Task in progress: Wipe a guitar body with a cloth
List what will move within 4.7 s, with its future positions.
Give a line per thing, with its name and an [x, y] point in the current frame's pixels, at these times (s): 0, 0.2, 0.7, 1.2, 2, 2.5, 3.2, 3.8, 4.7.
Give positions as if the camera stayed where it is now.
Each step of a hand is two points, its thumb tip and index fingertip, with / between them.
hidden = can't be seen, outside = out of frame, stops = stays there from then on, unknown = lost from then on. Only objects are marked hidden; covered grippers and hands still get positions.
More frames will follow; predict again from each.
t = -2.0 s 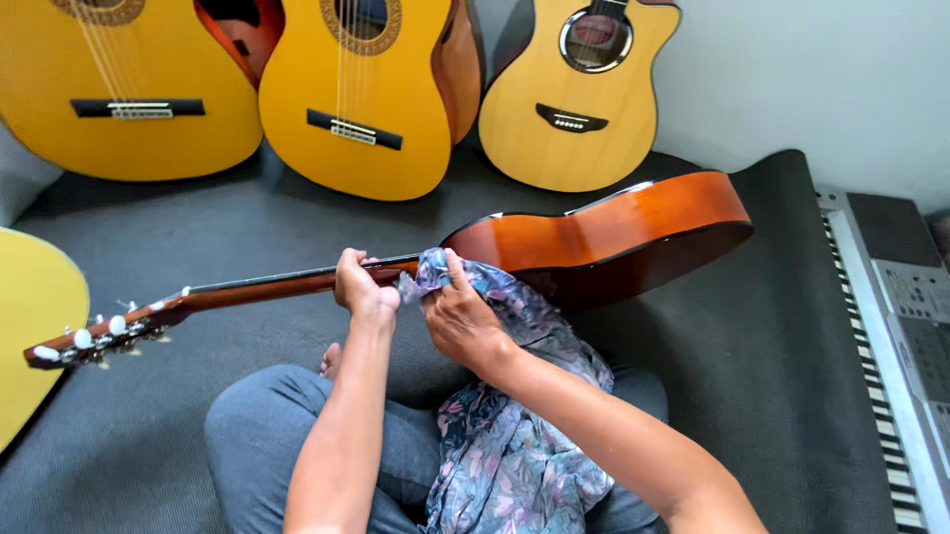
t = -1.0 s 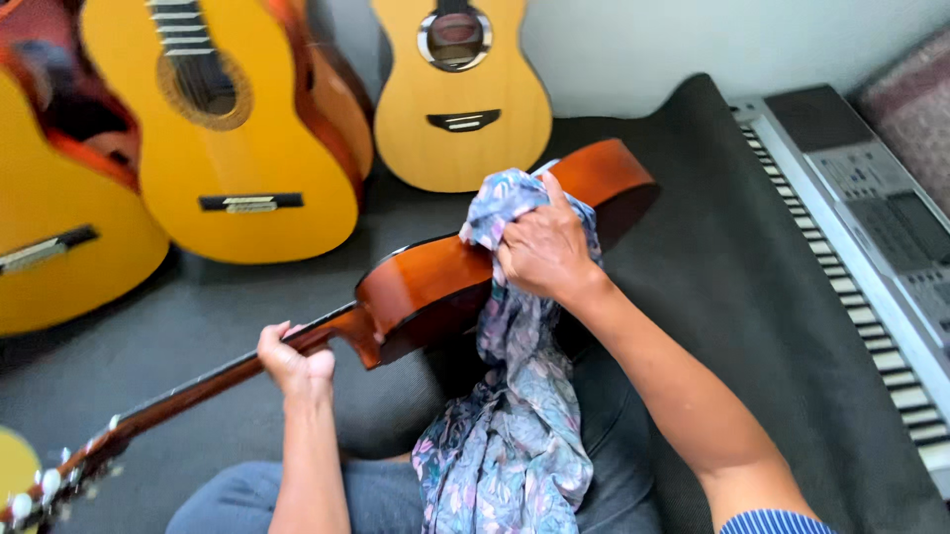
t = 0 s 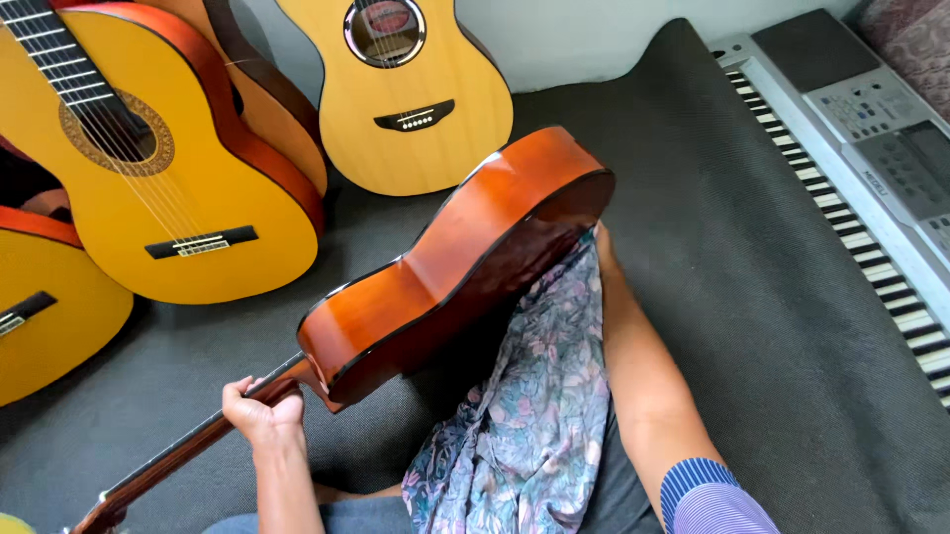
glossy reddish-brown cutaway acoustic guitar: [438, 289] [444, 298] [455, 275] [477, 342] [478, 353] [483, 357] [480, 359] [470, 360] [466, 363]
blue and pink floral cloth: [527, 408] [528, 405] [528, 415] [641, 487] [584, 515] outside [651, 458] [605, 445] [597, 469]
left hand: [252, 379]/[249, 395] [243, 376]/[244, 397] [183, 353]/[234, 371] [160, 398]/[203, 381] [232, 380]/[239, 395] [239, 378]/[239, 391] [243, 381]/[243, 393] [240, 387]/[243, 395] [243, 389]/[246, 392]
right hand: [597, 182]/[567, 170] [623, 207]/[587, 188] [742, 180]/[691, 157] [799, 290]/[744, 284] [756, 411]/[762, 446] outside [618, 288]/[626, 291] [533, 335]/[548, 335] [503, 381]/[513, 374]

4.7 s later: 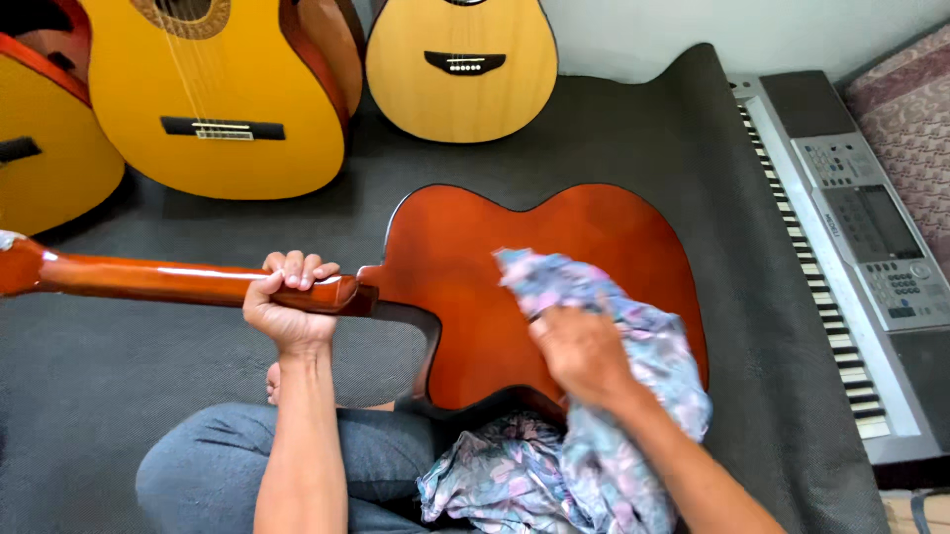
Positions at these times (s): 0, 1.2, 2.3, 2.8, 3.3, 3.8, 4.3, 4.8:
blue and pink floral cloth: [609, 408] [570, 380] [554, 373] [532, 397] [554, 415] [585, 438] [610, 423] [608, 427]
right hand: [535, 321]/[541, 318] [501, 247]/[507, 247] [491, 228]/[490, 198] [391, 324]/[373, 288] [444, 335]/[457, 332] [568, 360]/[579, 358] [609, 302]/[620, 288] [618, 307]/[625, 313]

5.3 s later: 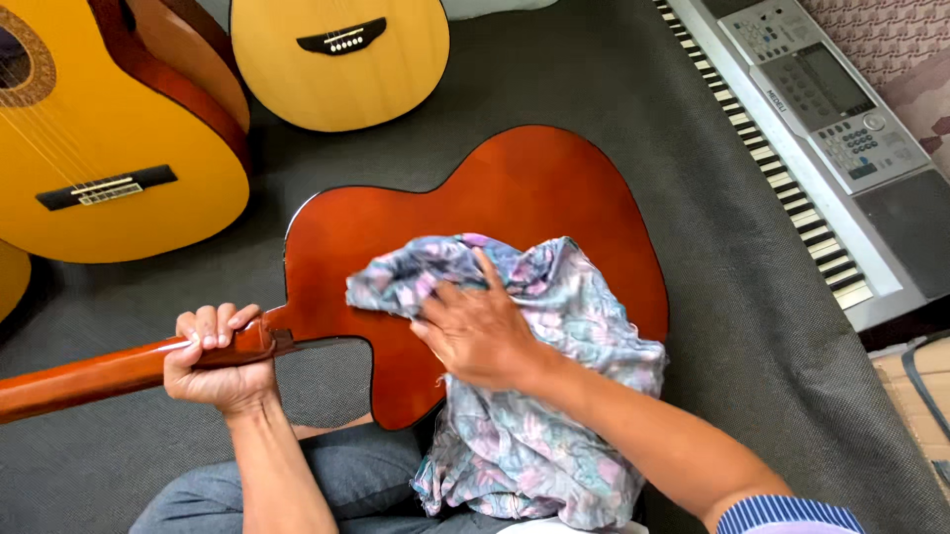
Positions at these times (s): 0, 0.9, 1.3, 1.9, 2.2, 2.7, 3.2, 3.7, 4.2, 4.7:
blue and pink floral cloth: [534, 383] [537, 351] [567, 361] [490, 352] [472, 377] [483, 342] [508, 345] [525, 401] [513, 409] [555, 403]
right hand: [423, 317]/[427, 303] [421, 252]/[432, 237] [548, 167]/[562, 161] [294, 281]/[314, 262] [260, 363]/[255, 333] [310, 253]/[292, 221] [386, 235]/[393, 224] [424, 347]/[433, 323] [378, 407]/[372, 362] [510, 336]/[510, 293]

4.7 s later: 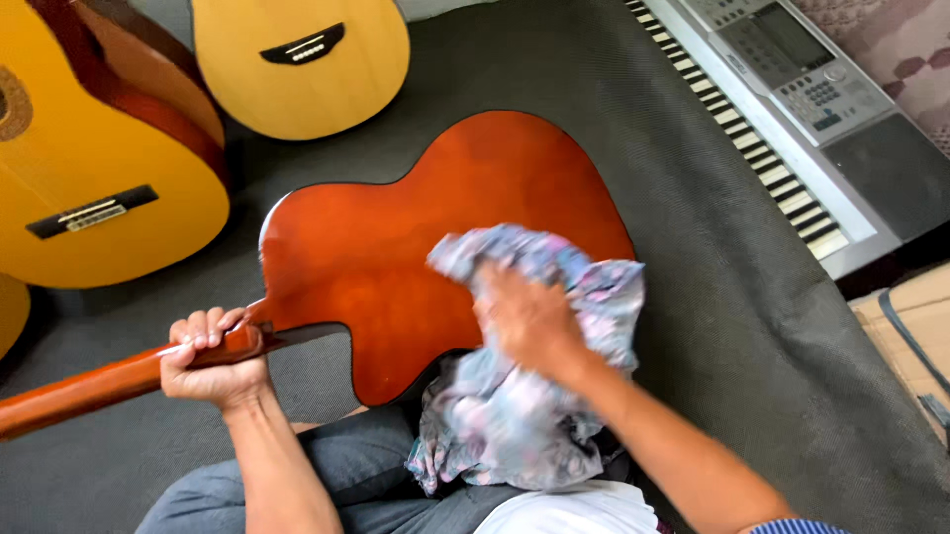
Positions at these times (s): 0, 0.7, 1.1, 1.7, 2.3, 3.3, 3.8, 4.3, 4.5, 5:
blue and pink floral cloth: [531, 363] [550, 347] [545, 361] [521, 348] [507, 315] [448, 324] [466, 308] [489, 316] [490, 325] [500, 367]
left hand: [191, 347]/[191, 350] [196, 354]/[197, 357] [195, 350]/[196, 351] [190, 352]/[190, 352] [187, 352]/[185, 353] [198, 350]/[195, 348] [198, 348]/[196, 349] [195, 347]/[194, 348] [192, 347]/[190, 349] [175, 356]/[173, 359]
right hand: [483, 305]/[480, 266] [521, 263]/[535, 245] [526, 278]/[541, 269] [437, 304]/[441, 307] [394, 242]/[400, 241] [239, 315]/[242, 292] [353, 222]/[368, 211] [478, 174]/[516, 152] [515, 181]/[562, 162] [596, 298]/[622, 278]

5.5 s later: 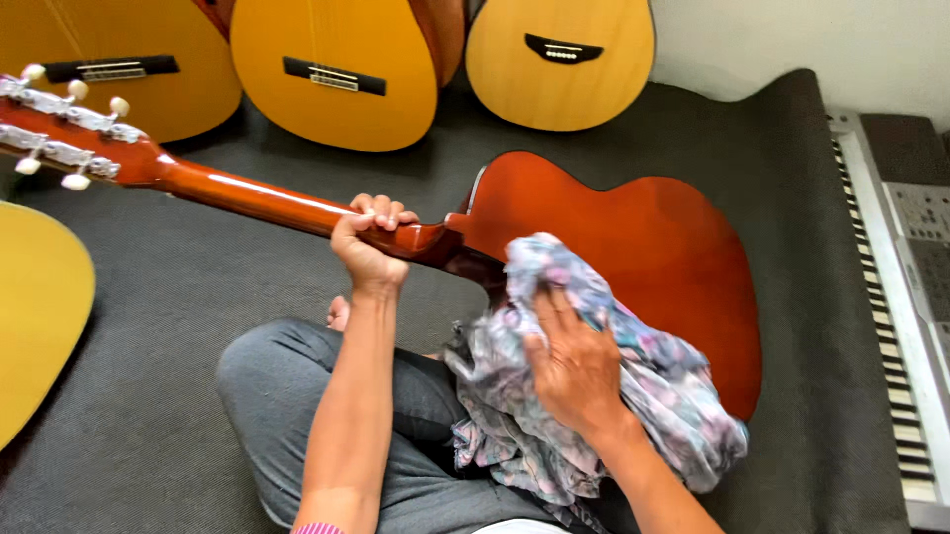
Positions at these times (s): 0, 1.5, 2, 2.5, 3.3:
glossy reddish-brown cutaway acoustic guitar: [579, 274] [590, 283] [584, 272] [595, 271] [600, 281]
blue and pink floral cloth: [576, 378] [469, 363] [482, 369] [560, 414] [587, 436]
left hand: [371, 220]/[368, 220] [302, 219]/[384, 166] [358, 193]/[371, 214] [372, 216]/[371, 224] [370, 218]/[371, 227]
right hand: [530, 337]/[536, 287] [375, 240]/[372, 202] [453, 250]/[436, 237] [688, 391]/[701, 367] [776, 395]/[796, 361]

